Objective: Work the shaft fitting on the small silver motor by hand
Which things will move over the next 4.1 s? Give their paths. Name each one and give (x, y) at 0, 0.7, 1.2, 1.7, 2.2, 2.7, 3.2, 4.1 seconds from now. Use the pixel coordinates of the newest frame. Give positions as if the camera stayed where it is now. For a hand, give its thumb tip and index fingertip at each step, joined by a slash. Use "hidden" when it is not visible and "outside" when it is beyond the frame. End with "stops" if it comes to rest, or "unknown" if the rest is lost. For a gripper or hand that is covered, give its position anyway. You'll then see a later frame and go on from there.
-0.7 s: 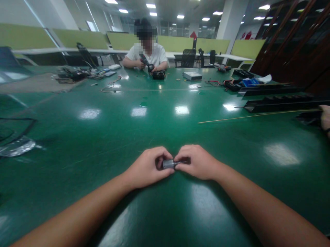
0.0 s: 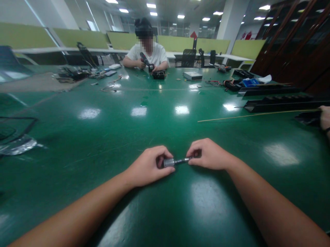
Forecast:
small dark shaft fitting: (189, 158) (194, 157) (192, 158) (175, 161) (175, 162) (177, 161) (180, 161) (187, 159)
right hand: (190, 163)/(188, 160) (196, 162)/(193, 158) (195, 162)/(192, 159) (175, 165)/(173, 163) (176, 166)/(174, 163) (179, 166)/(177, 163) (182, 165)/(180, 162) (189, 164)/(187, 160)

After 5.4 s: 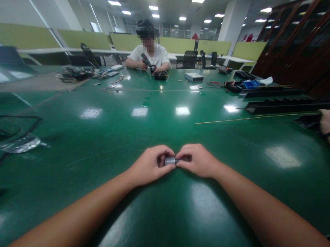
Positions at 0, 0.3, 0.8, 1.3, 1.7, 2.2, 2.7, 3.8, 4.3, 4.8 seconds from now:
small dark shaft fitting: (177, 161) (177, 162) (178, 162) (180, 162) (182, 161) (184, 161) (188, 160) (178, 160) (177, 161) (181, 160)
right hand: (178, 165)/(176, 163) (178, 166)/(176, 163) (180, 166)/(178, 164) (182, 166)/(180, 163) (183, 165)/(181, 163) (186, 164)/(183, 162) (190, 164)/(188, 161) (178, 164)/(176, 162) (179, 164)/(177, 162) (182, 164)/(180, 162)

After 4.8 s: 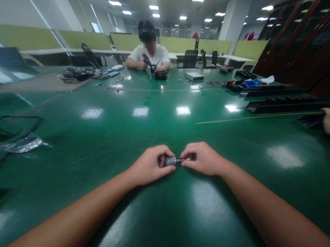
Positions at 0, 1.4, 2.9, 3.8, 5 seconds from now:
small dark shaft fitting: (181, 160) (190, 159) (178, 161) (184, 161) (190, 160)
right hand: (183, 164)/(181, 162) (191, 163)/(189, 160) (180, 166)/(177, 163) (185, 164)/(183, 162) (191, 163)/(189, 161)

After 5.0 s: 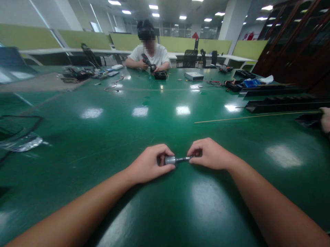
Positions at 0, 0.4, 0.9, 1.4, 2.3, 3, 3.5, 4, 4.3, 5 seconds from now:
small dark shaft fitting: (189, 158) (190, 158) (191, 158) (184, 159) (178, 160) (175, 160) (176, 159) (177, 160) (180, 157) (191, 155)
right hand: (191, 161)/(189, 159) (192, 161)/(189, 159) (193, 161)/(190, 159) (184, 163)/(183, 161) (178, 164)/(177, 161) (177, 164)/(176, 162) (176, 163)/(177, 161) (180, 164)/(179, 161) (182, 161)/(181, 159) (192, 160)/(190, 157)

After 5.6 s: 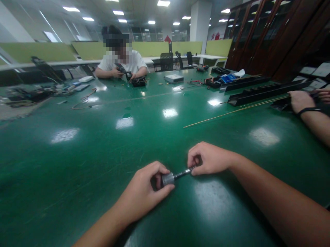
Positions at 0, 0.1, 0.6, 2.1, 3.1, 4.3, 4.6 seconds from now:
small dark shaft fitting: (191, 169) (192, 170) (191, 169) (176, 176) (182, 174) (190, 170) (188, 172)
right hand: (194, 174)/(191, 172) (194, 174)/(191, 171) (194, 174)/(192, 171) (178, 182)/(176, 177) (186, 178)/(184, 176) (192, 175)/(189, 173) (191, 176)/(188, 174)

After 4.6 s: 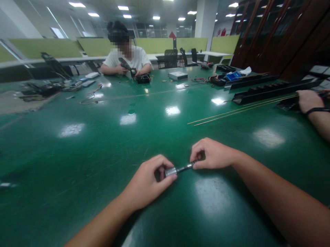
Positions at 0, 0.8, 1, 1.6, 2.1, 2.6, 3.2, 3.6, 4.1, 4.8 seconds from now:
small dark shaft fitting: (193, 165) (177, 171) (179, 172) (179, 172) (182, 171) (187, 169) (189, 167) (192, 167) (181, 167) (180, 170)
left hand: (175, 175)/(174, 172) (173, 176)/(171, 172) (174, 178)/(170, 174) (175, 178)/(171, 174) (174, 179)/(170, 175) (173, 180)/(169, 176) (173, 180)/(167, 177) (172, 182)/(166, 178) (175, 177)/(171, 174) (177, 178)/(172, 174)
right hand: (195, 169)/(193, 167) (179, 177)/(178, 172) (181, 177)/(178, 173) (181, 176)/(179, 173) (185, 176)/(183, 174) (189, 172)/(187, 171) (192, 172)/(189, 170) (194, 172)/(190, 169) (183, 173)/(181, 169) (182, 176)/(179, 172)

